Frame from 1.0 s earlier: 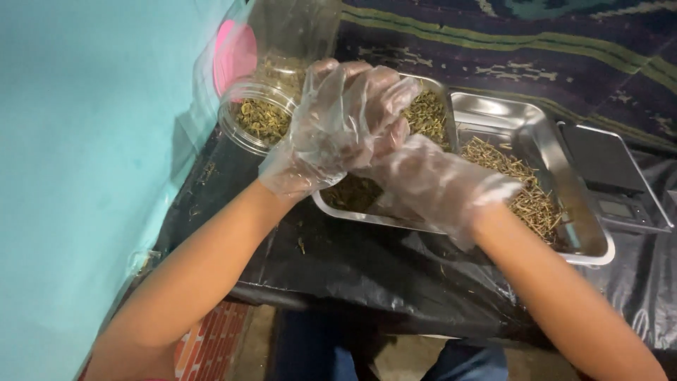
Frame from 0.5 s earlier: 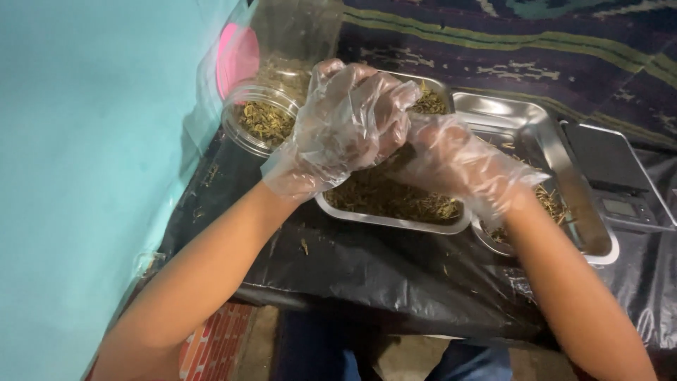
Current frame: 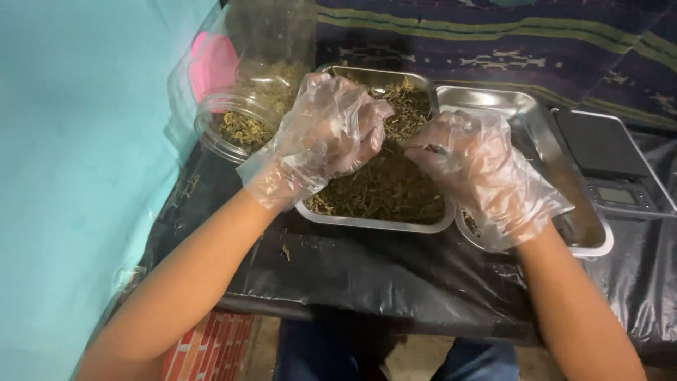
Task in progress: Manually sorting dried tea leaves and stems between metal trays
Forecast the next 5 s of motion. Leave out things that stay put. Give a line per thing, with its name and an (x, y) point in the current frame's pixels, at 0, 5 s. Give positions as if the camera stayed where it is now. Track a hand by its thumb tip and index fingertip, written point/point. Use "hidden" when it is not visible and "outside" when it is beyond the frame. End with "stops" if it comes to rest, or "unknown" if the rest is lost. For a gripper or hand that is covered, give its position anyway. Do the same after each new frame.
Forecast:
left hand: (378, 126)/(365, 126) (327, 79)/(322, 93)
right hand: (413, 148)/(412, 149) (417, 176)/(415, 163)

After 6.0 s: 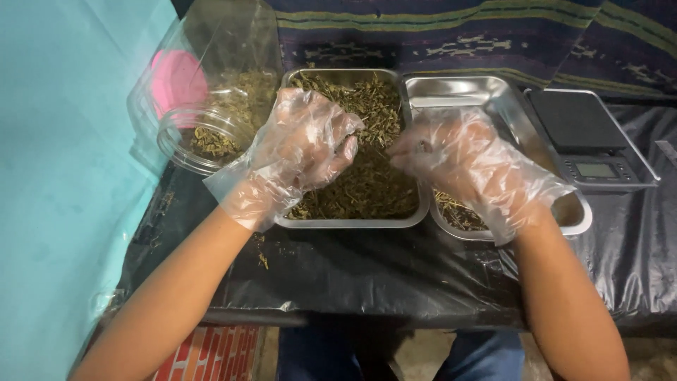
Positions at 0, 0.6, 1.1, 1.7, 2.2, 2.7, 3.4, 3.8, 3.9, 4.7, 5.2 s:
pinch of dried tea leaves: hidden hidden hidden hidden (373, 161) (259, 157) hidden hidden hidden hidden hidden
dried tea stem: hidden hidden hidden hidden hidden hidden hidden hidden hidden (377, 146) (459, 131)
left hand: (352, 140)/(353, 126) (351, 142)/(353, 133) (332, 130)/(335, 130) (356, 150)/(347, 141) (347, 152)/(353, 150) (264, 162)/(259, 159) (263, 156)/(245, 171) (324, 148)/(324, 146) (325, 148)/(325, 147) (369, 143)/(376, 136) (343, 130)/(348, 126)
right hand: (396, 162)/(397, 160) (387, 158)/(382, 161) (405, 162)/(404, 160) (421, 147)/(415, 142) (379, 149)/(379, 154) (395, 130)/(414, 155) (392, 131)/(403, 149) (387, 131)/(395, 145) (388, 131)/(395, 145) (384, 147)/(383, 139) (463, 140)/(477, 135)

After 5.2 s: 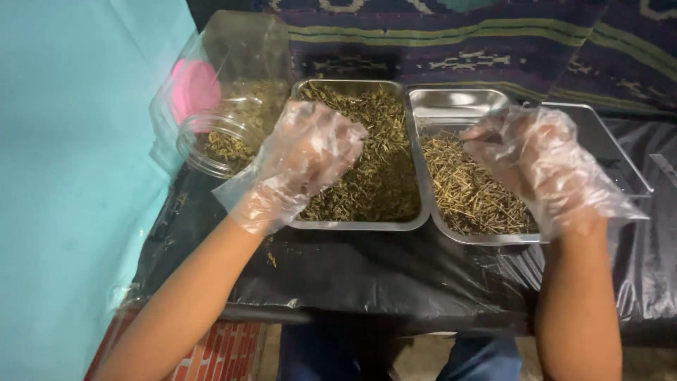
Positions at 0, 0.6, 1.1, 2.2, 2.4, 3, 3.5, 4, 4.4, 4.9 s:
pinch of dried tea leaves: hidden hidden (377, 165) (321, 164) (240, 160) hidden hidden hidden hidden hidden
left hand: (352, 138)/(356, 134) (363, 139)/(347, 153) (372, 174)/(359, 169) (317, 170)/(313, 171) (235, 172)/(228, 184) (271, 168)/(269, 188) (352, 135)/(347, 133) (340, 155)/(338, 137) (351, 160)/(346, 146) (357, 151)/(368, 139)
right hand: (465, 149)/(478, 145) (380, 174)/(372, 170) (386, 172)/(378, 164) (403, 132)/(421, 136) (402, 124)/(413, 128) (430, 126)/(431, 125) (402, 126)/(416, 139) (397, 134)/(416, 142) (391, 141)/(413, 144) (360, 165)/(370, 144)

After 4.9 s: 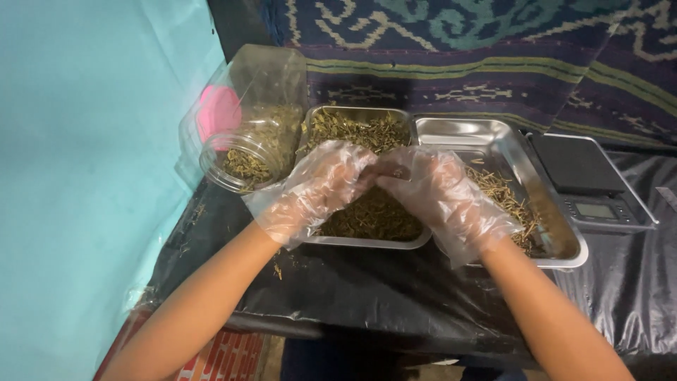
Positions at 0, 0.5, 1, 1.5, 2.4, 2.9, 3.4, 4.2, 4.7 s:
left hand: (364, 171)/(375, 160) (385, 176)/(372, 174) (374, 179)/(368, 173) (366, 158)/(362, 154) (346, 141)/(366, 157) (354, 164)/(364, 146) (358, 157)/(361, 147) (335, 143)/(354, 148) (363, 173)/(363, 161)
right hand: (366, 184)/(376, 165) (428, 157)/(423, 150) (418, 154)/(410, 150) (433, 165)/(454, 182) (375, 196)/(374, 189) (420, 168)/(420, 161) (528, 158)/(472, 159) (450, 182)/(457, 176) (393, 193)/(398, 186)

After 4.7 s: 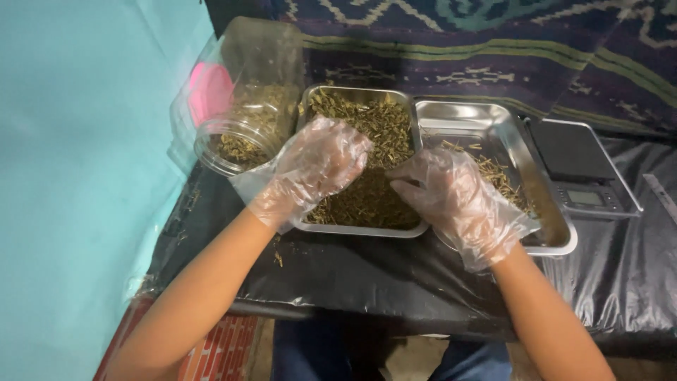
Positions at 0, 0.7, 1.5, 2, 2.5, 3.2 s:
left hand: (363, 159)/(363, 146) (366, 159)/(353, 154) (348, 154)/(349, 155) (328, 141)/(342, 137) (346, 155)/(349, 151) (363, 158)/(349, 163)
right hand: (394, 181)/(399, 174) (369, 176)/(373, 173) (476, 111)/(476, 107) (401, 163)/(404, 166) (407, 161)/(409, 170) (430, 148)/(427, 141)

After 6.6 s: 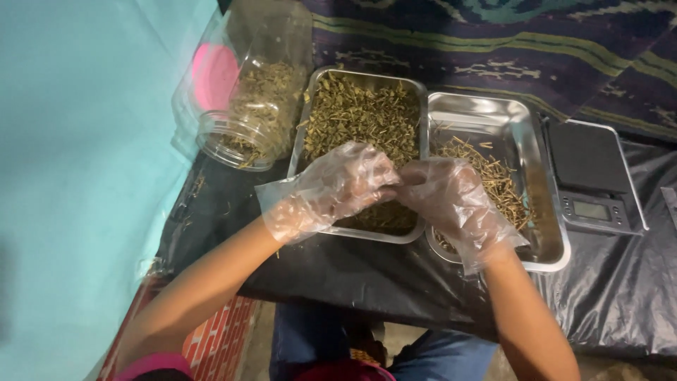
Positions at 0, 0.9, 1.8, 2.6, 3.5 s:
left hand: (390, 187)/(396, 179) (398, 181)/(391, 171) (248, 154)/(236, 161) (378, 138)/(380, 130) (367, 141)/(359, 137)
right hand: (387, 188)/(401, 194) (384, 201)/(380, 181) (394, 177)/(405, 182) (389, 187)/(388, 172) (380, 170)/(382, 170)

